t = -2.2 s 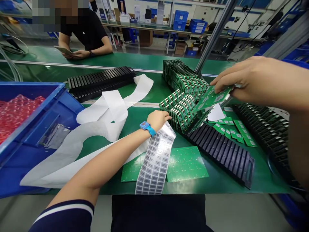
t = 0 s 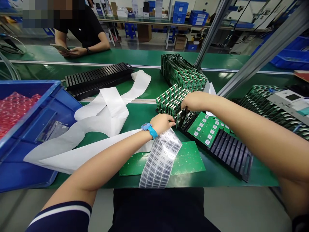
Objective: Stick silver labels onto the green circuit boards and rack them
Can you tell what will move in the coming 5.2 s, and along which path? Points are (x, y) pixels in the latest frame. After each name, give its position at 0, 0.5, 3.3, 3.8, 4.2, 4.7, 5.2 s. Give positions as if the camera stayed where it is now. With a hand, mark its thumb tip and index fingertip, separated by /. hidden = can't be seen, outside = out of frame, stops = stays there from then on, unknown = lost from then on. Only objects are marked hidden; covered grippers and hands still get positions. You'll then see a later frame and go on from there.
long strip of silver labels on white backing: (161, 159) (164, 158) (142, 151) (136, 164) (130, 176) (123, 192) (125, 198)
white paper sheet: (210, 93) (211, 100) (193, 101) stops
left hand: (175, 123)/(174, 123) (180, 123)/(173, 126) (140, 110)/(143, 112) unknown
right hand: (189, 107)/(185, 111) (211, 106)/(210, 102) (178, 103)/(173, 92) (165, 100)/(161, 94) (141, 162)/(132, 139) (129, 177)/(130, 175) (129, 183)/(127, 186)

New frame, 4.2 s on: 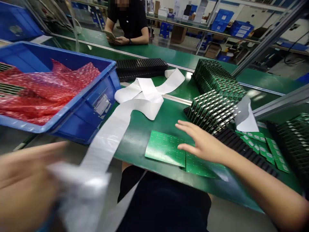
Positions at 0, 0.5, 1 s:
long strip of silver labels on white backing: (171, 156) (162, 167) (162, 172)
right hand: (182, 148)/(176, 126) (169, 156)/(167, 156) (169, 162)/(165, 164)

